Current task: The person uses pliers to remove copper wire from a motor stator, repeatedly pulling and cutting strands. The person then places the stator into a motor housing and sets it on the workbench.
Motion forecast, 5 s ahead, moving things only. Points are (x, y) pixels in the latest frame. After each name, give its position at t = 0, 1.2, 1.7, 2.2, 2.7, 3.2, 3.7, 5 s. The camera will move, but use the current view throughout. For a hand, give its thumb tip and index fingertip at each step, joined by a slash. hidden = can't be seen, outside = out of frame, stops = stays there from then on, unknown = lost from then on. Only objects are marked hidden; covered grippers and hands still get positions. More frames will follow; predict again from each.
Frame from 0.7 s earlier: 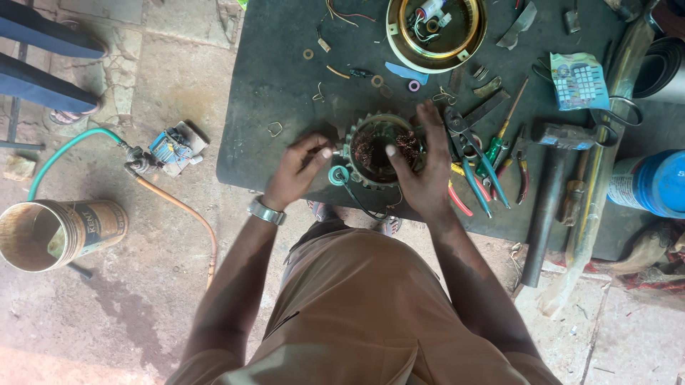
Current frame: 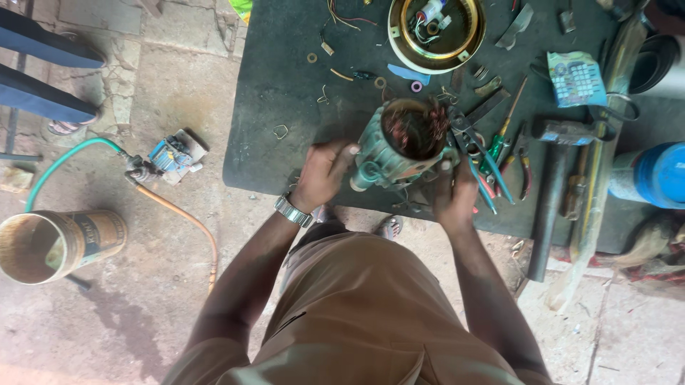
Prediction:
teal ribbed motor housing with copper windings: (398, 144) (368, 122) (345, 133) (349, 131) (356, 129) (355, 132) (359, 132) (352, 139)
left hand: (355, 149)/(355, 154) (361, 104)/(363, 110) (358, 86)/(367, 77) (361, 104)/(379, 85) (359, 102)/(351, 81) (364, 104)/(353, 103) (363, 107)/(352, 102) (354, 103)/(347, 96)
right hand: (447, 161)/(445, 156) (444, 130)/(443, 122) (375, 135)/(387, 107) (381, 133)/(407, 116) (367, 109)/(378, 95) (371, 103)/(372, 98) (382, 98)/(385, 104) (374, 101)/(372, 84)

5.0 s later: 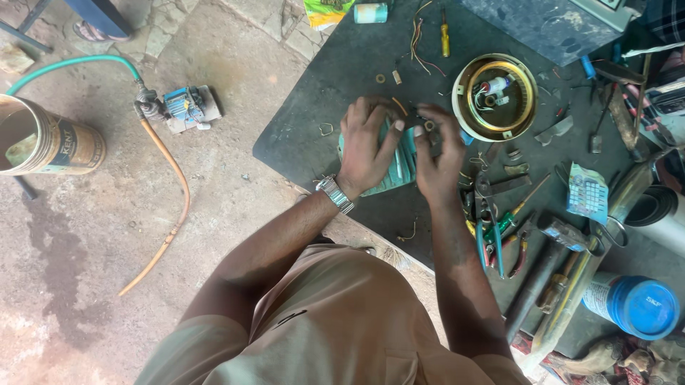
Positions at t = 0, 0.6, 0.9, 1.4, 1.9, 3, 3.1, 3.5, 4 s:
teal ribbed motor housing with copper windings: (383, 157) (383, 153) (384, 156) (383, 152) (383, 148) (413, 162) (415, 157) (414, 154) (413, 151)
white and teal cylindrical capacitor: (370, 13) (370, 13) (380, 7) (418, 43) (470, 30) stops
left hand: (400, 127)/(395, 119) (358, 32)/outside (372, 26)/(370, 5) (405, 61)/(409, 35) (381, 61)/(386, 36) (442, 159)/(420, 154) (445, 164)/(425, 150) (444, 153)/(422, 150) (443, 149)/(428, 145)
right hand: (416, 133)/(420, 118) (407, 140)/(415, 124) (405, 145)/(412, 127) (402, 143)/(410, 123) (403, 139)/(414, 117) (457, 220)/(455, 212) (454, 216)/(450, 209) (432, 201)/(427, 195) (444, 199)/(446, 188)

